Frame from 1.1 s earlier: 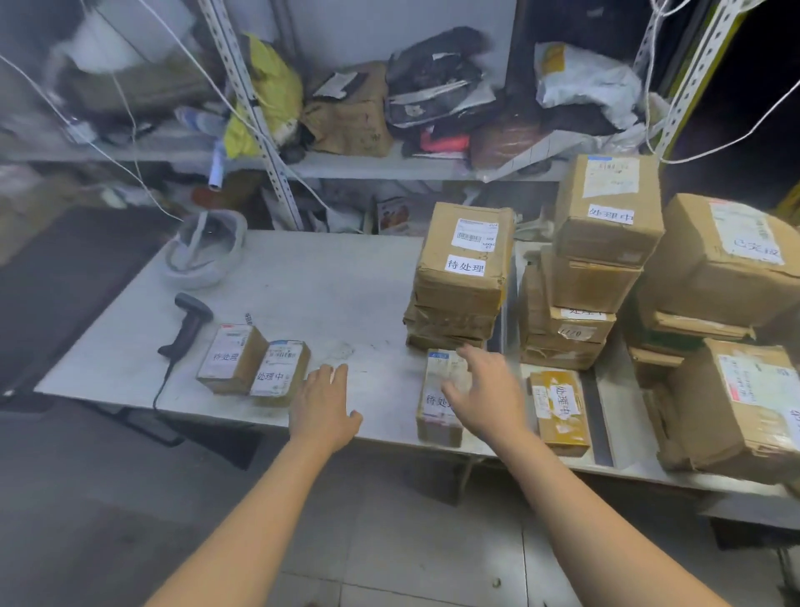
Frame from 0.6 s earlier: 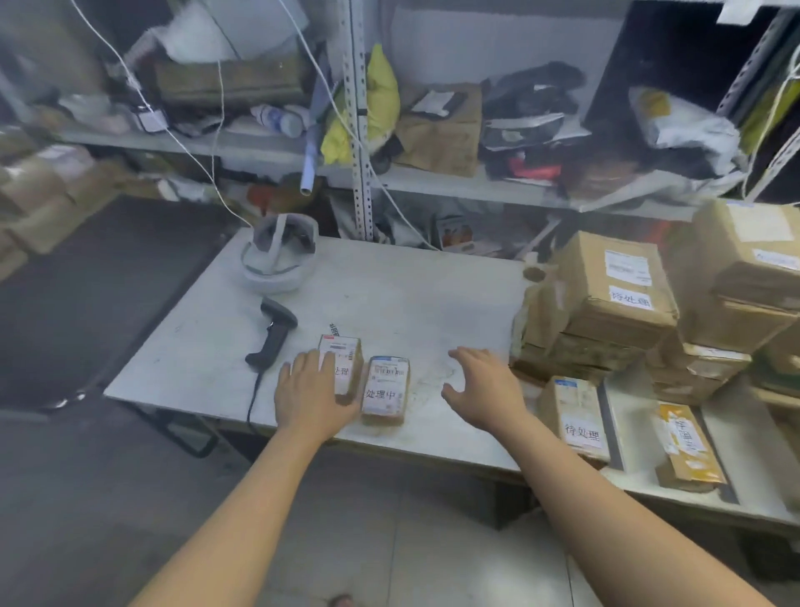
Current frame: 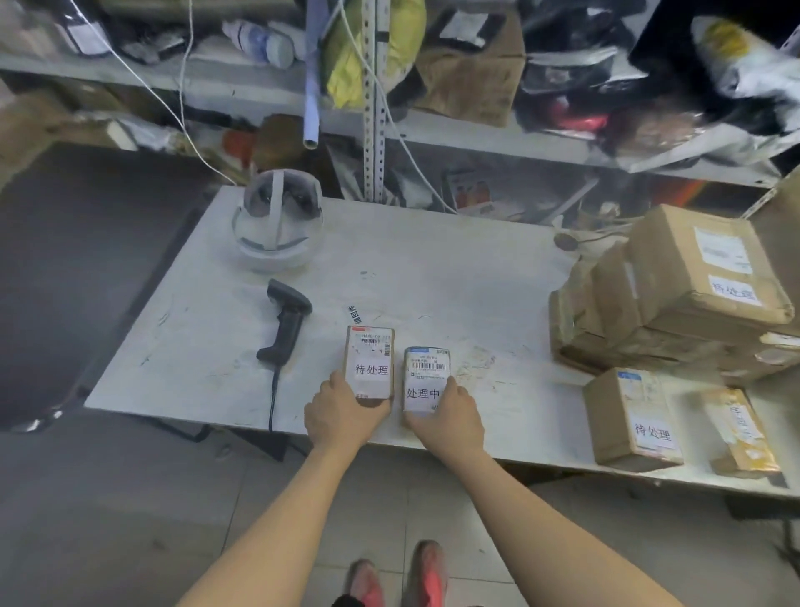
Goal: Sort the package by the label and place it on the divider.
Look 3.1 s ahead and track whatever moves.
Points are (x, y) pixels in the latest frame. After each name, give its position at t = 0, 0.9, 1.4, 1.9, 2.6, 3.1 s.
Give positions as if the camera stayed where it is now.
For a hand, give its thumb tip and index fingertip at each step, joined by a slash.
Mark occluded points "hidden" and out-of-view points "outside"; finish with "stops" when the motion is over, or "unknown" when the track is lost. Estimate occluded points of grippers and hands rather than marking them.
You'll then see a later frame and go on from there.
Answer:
small cardboard box with red-striped 待处理 label: (370, 364) (393, 331) (583, 329) (724, 407) (686, 402) (712, 417)
small cardboard box with blue-striped 处理中 label: (426, 380) (454, 388) (677, 388) outside (753, 427) (779, 439)
left hand: (394, 395)/(344, 384) (420, 368)/(373, 351) (642, 386)/(575, 354) outside/(729, 424) (764, 452)/(676, 408) (756, 482)/(731, 399)
right hand: (405, 411)/(439, 388) (443, 411)/(469, 410) (705, 446)/(721, 430) outside (776, 462)/outside outside

